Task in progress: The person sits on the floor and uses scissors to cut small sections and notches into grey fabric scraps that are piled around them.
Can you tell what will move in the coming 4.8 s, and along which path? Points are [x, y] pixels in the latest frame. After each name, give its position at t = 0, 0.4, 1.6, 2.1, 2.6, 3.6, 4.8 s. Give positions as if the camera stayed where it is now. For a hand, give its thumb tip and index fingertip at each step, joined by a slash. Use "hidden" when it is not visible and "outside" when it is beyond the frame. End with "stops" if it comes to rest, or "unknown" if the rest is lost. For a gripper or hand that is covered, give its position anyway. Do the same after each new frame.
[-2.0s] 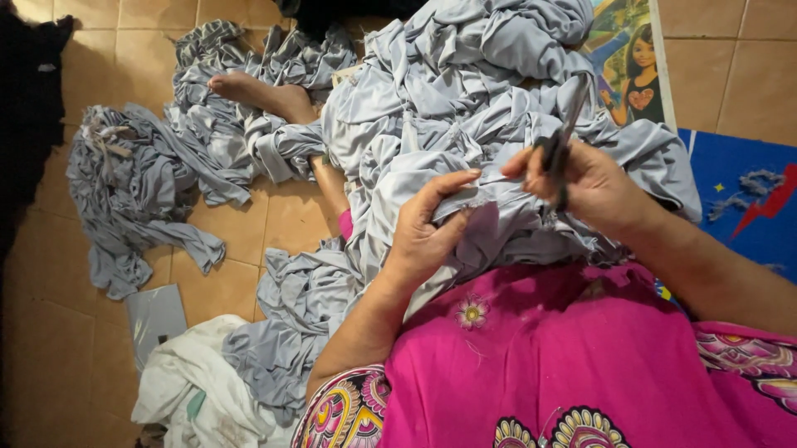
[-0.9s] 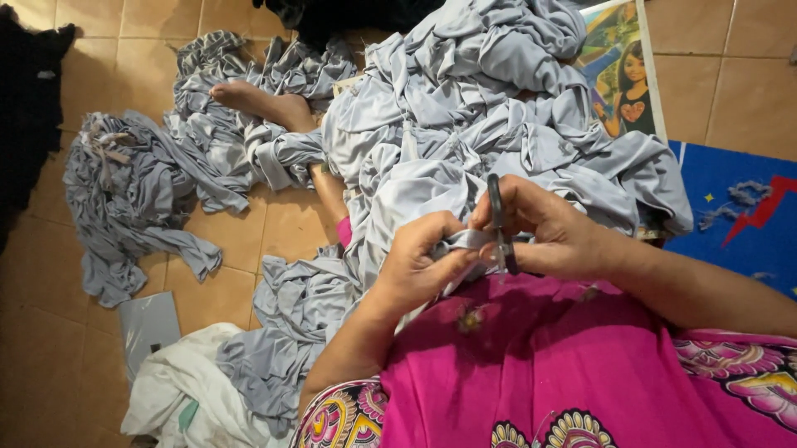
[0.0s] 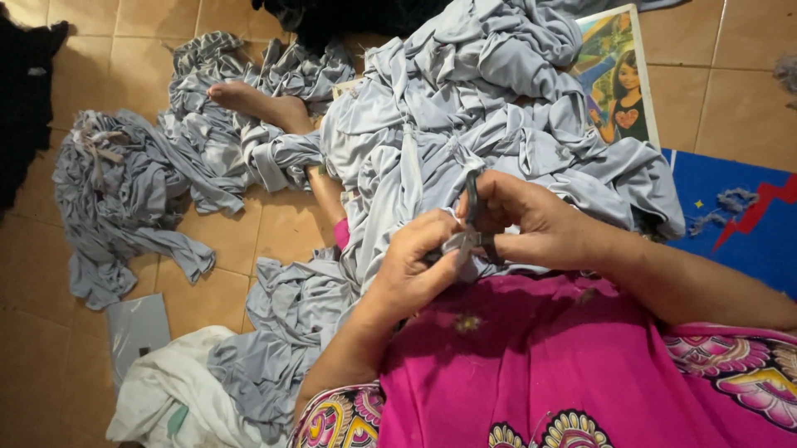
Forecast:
black-handled scissors: [474, 229] [493, 223] [530, 182] [501, 224] [501, 216] [524, 226] [510, 225]
grey fabric piece: [456, 246] [441, 242] [466, 236] [440, 223] [453, 227] [450, 230] [464, 234]
left hand: [471, 254]/[465, 251] [415, 225]/[420, 227] [447, 215]/[464, 223] [416, 203]/[421, 207] [439, 209]/[441, 213] [425, 208]/[433, 210] [452, 224]/[467, 217]
right hand: [470, 250]/[461, 215] [483, 249]/[473, 208] [498, 203]/[509, 172] [527, 240]/[553, 227] [520, 230]/[547, 223] [536, 249]/[544, 239] [542, 244]/[570, 233]

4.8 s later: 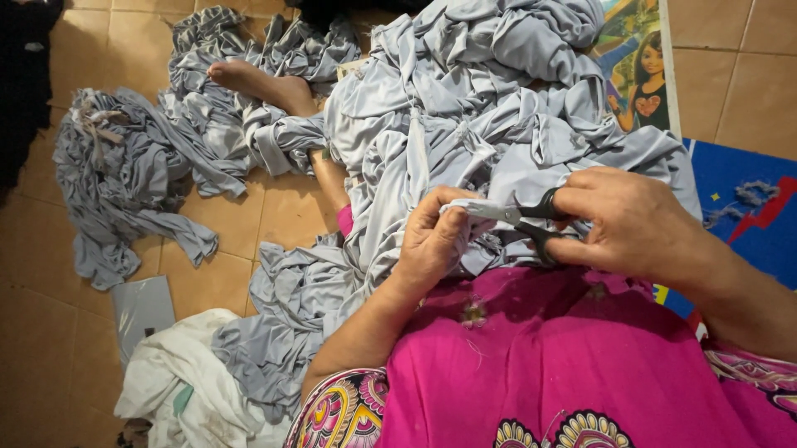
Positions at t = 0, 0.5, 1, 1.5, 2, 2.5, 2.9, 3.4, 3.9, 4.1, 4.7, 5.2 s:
black-handled scissors: [518, 215] [525, 226] [557, 187] [550, 198] [536, 204] [513, 214] [524, 210] [528, 217] [543, 206] [558, 173] [587, 175] [525, 171]
grey fabric piece: [471, 224] [489, 235] [499, 228] [480, 248] [467, 234] [462, 225] [462, 225] [463, 237] [323, 316] [236, 329] [290, 273] [290, 273]
grey fabric piece: hidden hidden hidden hidden hidden hidden hidden hidden [393, 192] [393, 192] [412, 150] [473, 217]
left hand: [458, 213]/[474, 206] [479, 220]/[491, 219] [511, 240]/[521, 230] [469, 221]/[472, 222] [446, 211]/[450, 209] [435, 200]/[437, 200] [436, 203]/[438, 202] [435, 218]/[440, 214] [239, 356]/[263, 356] [109, 363]/[100, 354] [415, 128]/[405, 130] [466, 212]/[461, 227]
right hand: [551, 236]/[581, 225] [511, 228]/[510, 204] [512, 209]/[517, 179] [526, 216]/[510, 194] [546, 224]/[567, 214] [543, 229]/[570, 216] [549, 228]/[573, 216] [539, 232]/[560, 219] [540, 222]/[546, 219] [548, 198]/[544, 196] [572, 196]/[569, 198] [496, 205]/[506, 181]

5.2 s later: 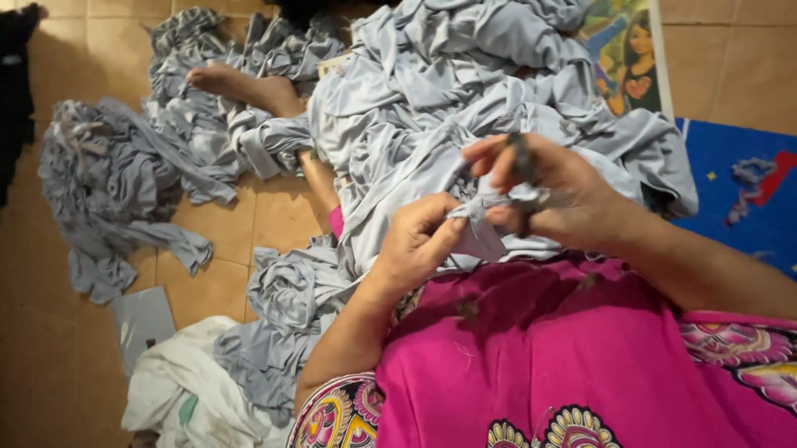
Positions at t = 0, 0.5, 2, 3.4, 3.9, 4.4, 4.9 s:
black-handled scissors: [521, 174] [524, 191] [504, 206] [500, 208] [522, 196] [505, 200] [511, 208]
grey fabric piece: [471, 221] [476, 222] [434, 205] [444, 211] [449, 211] [454, 213] [448, 210]
left hand: [462, 218]/[459, 232] [471, 224]/[472, 222] [441, 206]/[433, 199] [456, 216]/[443, 205] [458, 217]/[449, 208] [462, 215]/[457, 210] [451, 213]/[446, 201]
right hand: [493, 210]/[502, 185] [494, 220]/[502, 193] [525, 220]/[547, 211] [532, 218]/[554, 198] [542, 207]/[568, 193] [539, 208]/[560, 192] [547, 219]/[574, 205]

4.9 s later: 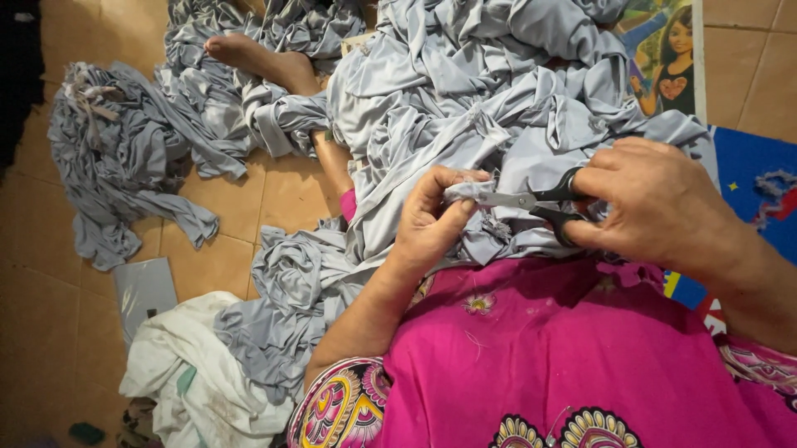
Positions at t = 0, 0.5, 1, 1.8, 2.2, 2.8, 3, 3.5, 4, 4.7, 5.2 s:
black-handled scissors: [533, 202] [533, 198] [534, 202] [534, 197] [510, 218] [520, 203] [543, 192] [565, 177] [547, 193] [525, 201] [520, 203]
grey fabric piece: [468, 199] [476, 205] [467, 200] [478, 205] [491, 222] [463, 202] [470, 207] [487, 218] [493, 213] [467, 201] [472, 207]
left hand: [473, 202]/[468, 190] [482, 211]/[481, 201] [461, 207]/[456, 193] [479, 213]/[476, 201] [505, 231]/[500, 225] [472, 204]/[468, 195] [474, 208]/[471, 207] [480, 222]/[479, 219] [501, 218]/[483, 193] [451, 197]/[458, 196] [463, 205]/[470, 206]
right hand: [570, 216]/[600, 204] [559, 211]/[588, 197] [567, 219]/[596, 205] [562, 209]/[593, 195] [517, 217]/[518, 188] [551, 214]/[571, 193] [551, 204]/[576, 192] [544, 197]/[559, 182] [512, 215]/[515, 182] [550, 212]/[579, 208] [544, 215]/[578, 207]

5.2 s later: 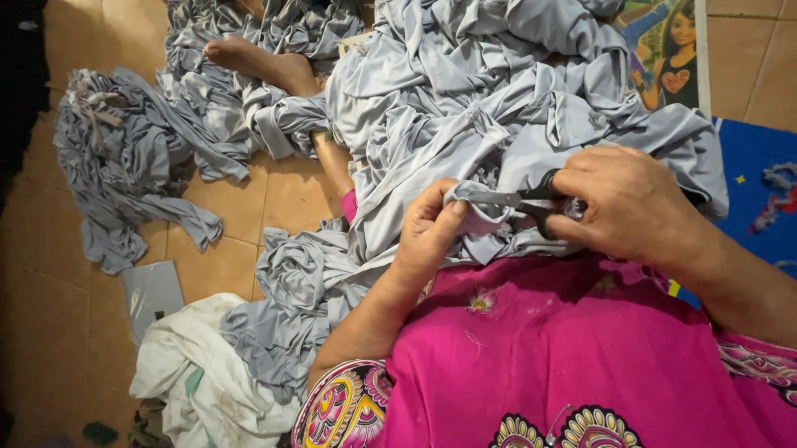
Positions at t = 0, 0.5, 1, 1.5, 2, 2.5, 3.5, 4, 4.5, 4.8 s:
black-handled scissors: [523, 200] [531, 198] [526, 197] [542, 211] [543, 168] [467, 95] [504, 177] [499, 185] [509, 174] [507, 170]
grey fabric piece: [473, 207] [466, 201] [467, 203] [499, 237] [465, 245] [332, 255] [309, 261] stops
grey fabric piece: hidden hidden hidden [429, 168] [429, 168] [429, 168] [486, 206] [492, 211] [486, 203] [481, 201]
left hand: [465, 204]/[472, 204] [451, 198]/[457, 190] [457, 198]/[468, 193] [491, 238]/[490, 247] [459, 246]/[476, 238] [332, 249]/[316, 218] [482, 204]/[476, 207] [484, 201]/[486, 179] [475, 201]/[482, 190] [480, 201]/[464, 192]
right hand: [548, 213]/[582, 204] [559, 210]/[591, 203] [554, 208]/[583, 196] [524, 222]/[524, 209] [516, 198]/[518, 172] [485, 109]/[474, 86] [499, 193]/[499, 156] [497, 188]/[502, 159] [505, 186]/[508, 154] [496, 194]/[500, 154]

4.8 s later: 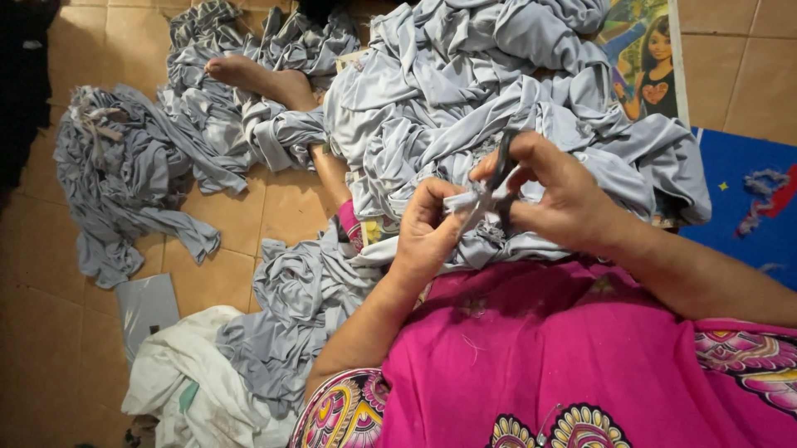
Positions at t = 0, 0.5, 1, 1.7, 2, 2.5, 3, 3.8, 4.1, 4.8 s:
black-handled scissors: [496, 184] [520, 159] [499, 202] [508, 217] [509, 217] [516, 219] [509, 216] [519, 193] [551, 150] [528, 189]
grey fabric piece: [471, 214] [479, 214] [441, 204] [448, 214] [454, 217] [448, 214] [457, 219] [482, 216] stops
left hand: [471, 214]/[456, 205] [480, 221]/[472, 214] [438, 199]/[433, 194] [440, 220]/[441, 209] [454, 224]/[450, 213] [440, 219]/[437, 211] [454, 224]/[452, 215] [483, 232]/[477, 190] [476, 230]/[471, 221] [457, 215]/[461, 210]
right hand: [486, 207]/[488, 169] [499, 188]/[503, 156] [526, 218]/[551, 203] [536, 232]/[551, 221] [541, 232]/[560, 218] [547, 237]/[564, 222] [543, 227]/[567, 215] [499, 217]/[501, 183] [518, 181]/[523, 150] [496, 219]/[501, 183]

